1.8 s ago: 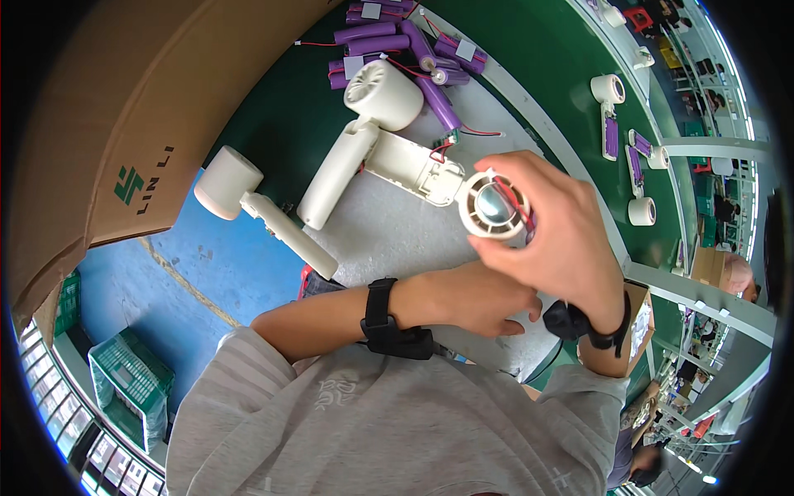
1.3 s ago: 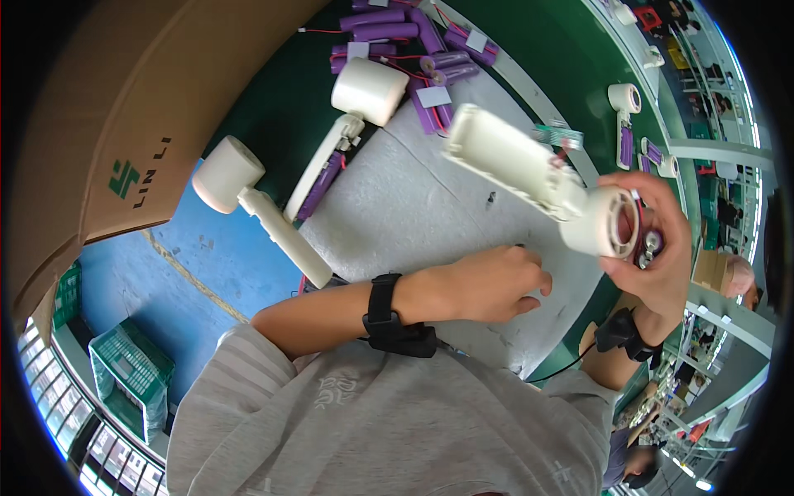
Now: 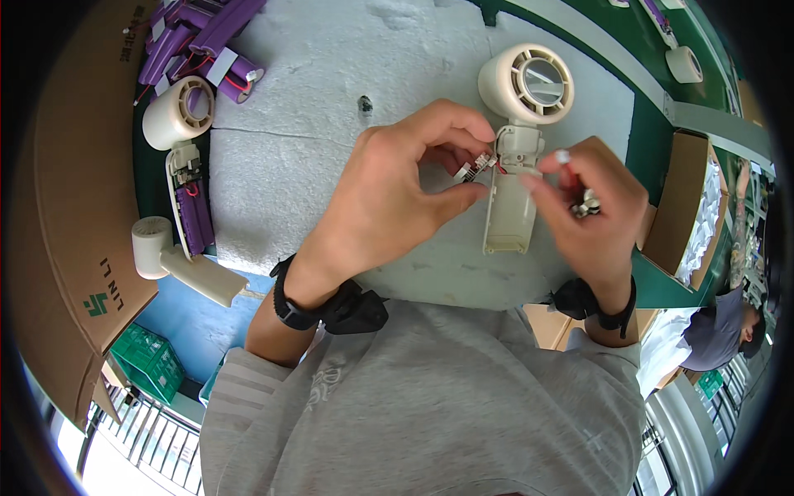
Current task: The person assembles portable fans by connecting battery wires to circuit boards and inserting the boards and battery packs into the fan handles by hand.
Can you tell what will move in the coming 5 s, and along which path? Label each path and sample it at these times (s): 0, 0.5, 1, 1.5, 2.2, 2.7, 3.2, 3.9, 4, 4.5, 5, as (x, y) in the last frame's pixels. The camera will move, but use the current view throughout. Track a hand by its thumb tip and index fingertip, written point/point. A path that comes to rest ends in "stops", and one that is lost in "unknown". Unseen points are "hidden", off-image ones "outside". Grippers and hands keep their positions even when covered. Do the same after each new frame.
purple battery pack: (583, 201) (546, 216) (543, 225) (553, 223) (567, 219) (568, 215) (567, 212) (571, 212) (571, 212) (564, 203) (557, 197)
small green circuit board: (475, 167) (484, 187) (488, 189) (487, 188) (477, 183) (482, 173) (489, 164) (486, 165) (488, 166) (504, 168) (516, 167)
left hand: (479, 193)/(486, 144) (456, 192)/(498, 172) (478, 200)/(509, 185) (473, 202)/(505, 186) (497, 209)/(495, 185) (484, 202)/(503, 162) (476, 199)/(493, 143) (475, 202)/(486, 154) (477, 204)/(485, 154) (463, 187)/(512, 148) (470, 187)/(504, 151)
right hand: (533, 171)/(553, 159) (514, 194)/(514, 183) (518, 208)/(519, 202) (516, 210)/(519, 197) (518, 203)/(521, 189) (510, 197)/(512, 181) (511, 195)/(514, 184) (517, 196)/(515, 179) (517, 194)/(514, 178) (511, 196)/(520, 169) (512, 188)/(537, 155)

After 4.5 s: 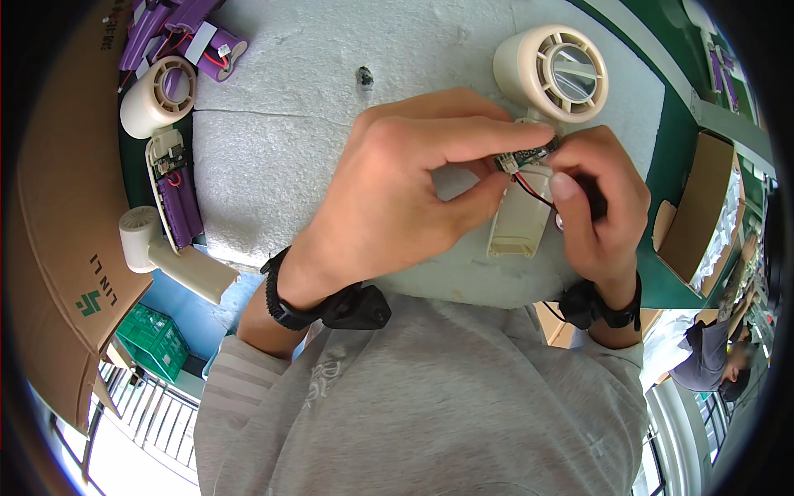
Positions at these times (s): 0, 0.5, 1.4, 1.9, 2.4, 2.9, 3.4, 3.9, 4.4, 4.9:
white handheld fan housing: (540, 130) (540, 130) (540, 130) (540, 130) (539, 137) (537, 137) (538, 129) (535, 128) (497, 90) (504, 90)
purple battery pack: (588, 201) (580, 193) (585, 201) (588, 201) (600, 201) (596, 207) (599, 198) (588, 232) (562, 163) (564, 156)
small green circuit board: (525, 156) (538, 157) (544, 159) (546, 159) (540, 165) (537, 163) (543, 162) (538, 162) (494, 123) (502, 125)
left hand: (476, 174)/(535, 134) (484, 174)/(525, 137) (491, 177)/(528, 151) (490, 169)/(526, 151) (490, 176)/(530, 138) (488, 170)/(530, 132) (487, 160)/(544, 139) (480, 165)/(549, 151) (454, 143)/(501, 111) (457, 142)/(506, 109)
right hand: (529, 186)/(542, 158) (529, 177)/(562, 143) (533, 179)/(548, 131) (538, 179)/(550, 133) (547, 182)/(557, 154) (549, 176)/(560, 150) (550, 171)/(563, 146) (555, 261)/(553, 163) (592, 168)/(600, 142) (577, 179)/(585, 170)

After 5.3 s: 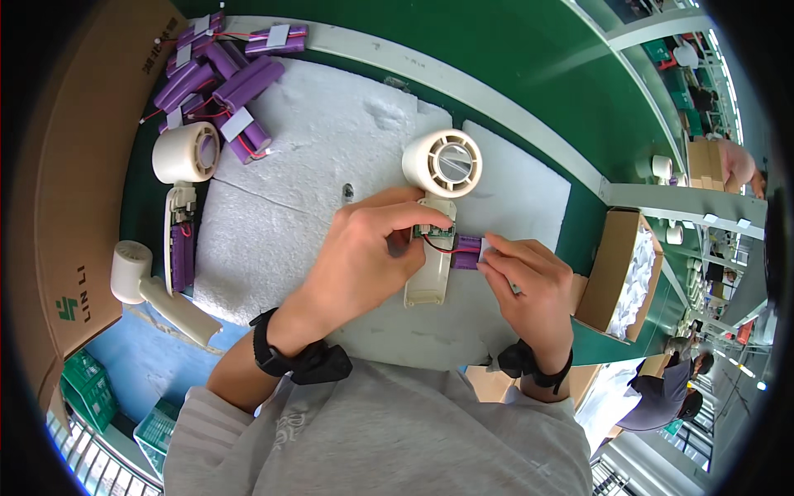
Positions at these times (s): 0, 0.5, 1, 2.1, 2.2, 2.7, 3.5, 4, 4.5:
purple battery pack: (474, 253) (479, 249) (479, 250) (484, 252) (484, 252) (479, 249) (480, 306) (443, 286) (438, 275)
right hand: (490, 265)/(493, 256) (491, 264)/(493, 254) (493, 266)/(494, 255) (548, 220)/(552, 216) (567, 198)/(564, 192) (466, 267)/(461, 211) (481, 357)/(455, 271) (440, 315)/(433, 268) (440, 314)/(442, 273)

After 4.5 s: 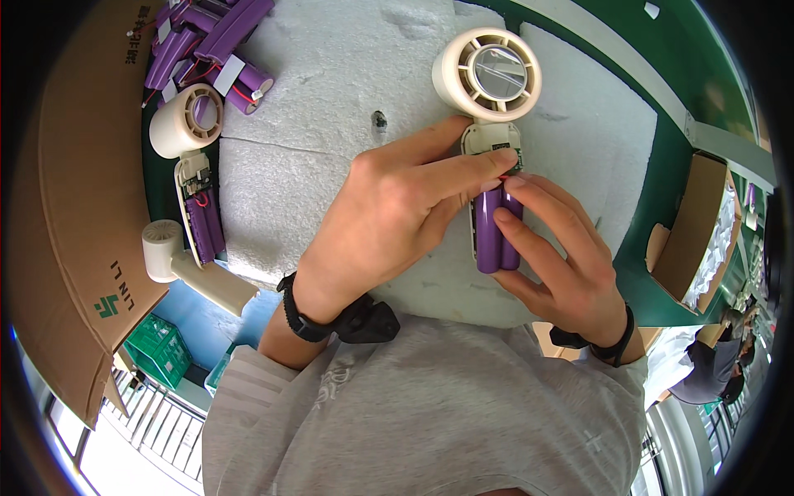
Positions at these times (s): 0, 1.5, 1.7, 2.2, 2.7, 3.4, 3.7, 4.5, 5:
white handheld fan housing: (493, 136) (504, 123) (507, 124) (531, 127) outside stops
white handheld fan housing: (186, 265) (186, 265) (186, 265) (186, 265) (186, 265) (189, 258) (180, 292) (568, 47) (576, 103)
purple battery pack: (498, 227) (509, 200) (511, 198) (532, 190) outside stops
purple battery pack: (237, 79) (237, 79) (237, 79) (237, 79) (237, 79) (244, 76) (253, 71) (609, 241) (614, 174)
small green circuit board: hidden hidden hidden hidden hidden (215, 261) (247, 229) (500, 66) (541, 95)
left hand: (474, 186)/(503, 152) (490, 208)/(513, 145) (488, 200)/(512, 142) (504, 193)/(525, 132) (525, 217)/(510, 192) (272, 266)/(244, 254) (224, 307)/(218, 308) (553, 229)/(567, 207) (548, 138)/(552, 99)
right hand: (502, 266)/(504, 221) (501, 241)/(509, 170) (503, 242)/(504, 164) (513, 232)/(515, 164) (505, 59)/outside (318, 74)/(322, 46) (305, 83)/(302, 67) (600, 94)/(589, 118) (568, 130)/(587, 132)

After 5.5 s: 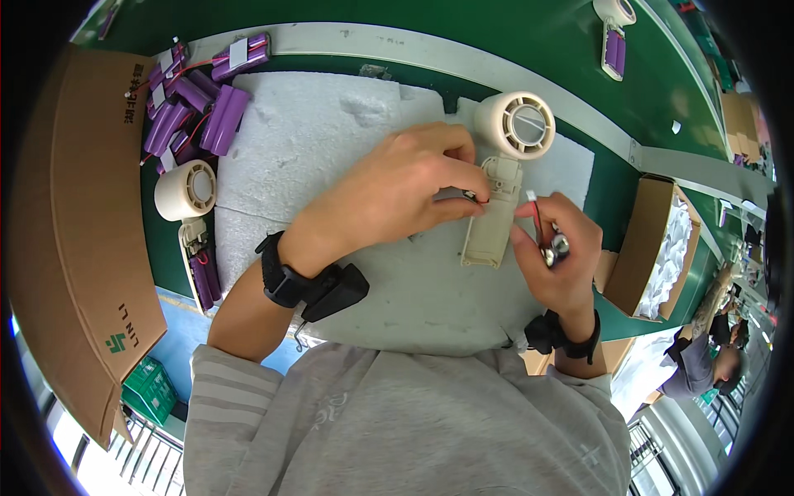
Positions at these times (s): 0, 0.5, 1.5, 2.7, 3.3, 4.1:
purple battery pack: (553, 247) (525, 227) (545, 233) (537, 226) (533, 219) (528, 209)
small green circuit board: (471, 196) (461, 197) (462, 194) (476, 175) (486, 178) (507, 187)
left hand: (470, 210)/(472, 194) (466, 217)/(477, 197) (472, 217)/(472, 204) (467, 207)/(498, 164) (466, 204)/(494, 166) (470, 196)/(492, 180)
right hand: (508, 229)/(523, 221) (488, 213)/(492, 205) (506, 214)/(504, 194) (497, 211)/(499, 193) (496, 212)/(498, 197) (494, 203)/(513, 165)

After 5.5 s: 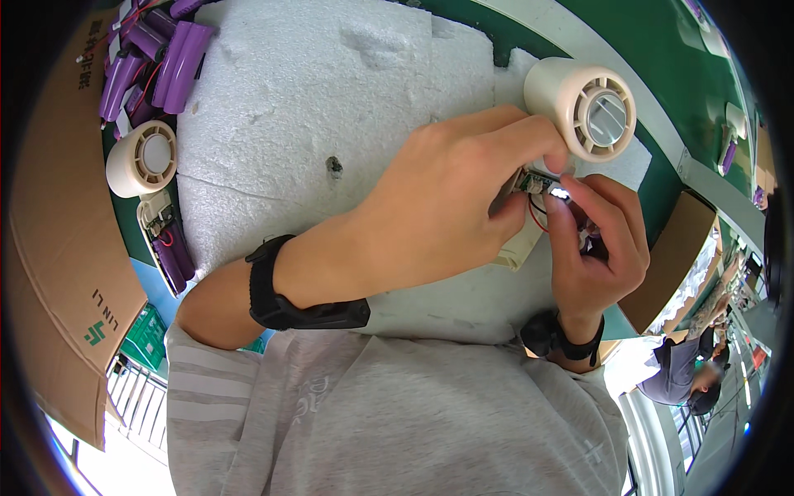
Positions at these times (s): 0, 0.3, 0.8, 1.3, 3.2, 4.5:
white handheld fan housing: (555, 164) (556, 163) (551, 158) (543, 139) (538, 123) (539, 125)
purple battery pack: (588, 236) (590, 235) (597, 231) (573, 244) (569, 192) (572, 196)
small green circuit board: (543, 186) (545, 183) (563, 189) (531, 168) (527, 154) (531, 156)
left hand: (509, 193)/(550, 164) (510, 190)/(545, 162) (513, 185)/(557, 184) (505, 180)/(549, 168) (486, 155)/(540, 147) (493, 157)/(546, 147)
right hand: (549, 200)/(564, 180) (549, 197)/(568, 174) (551, 191)/(576, 166) (544, 263)/(582, 161) (583, 219)/(590, 213) (547, 220)/(574, 159)

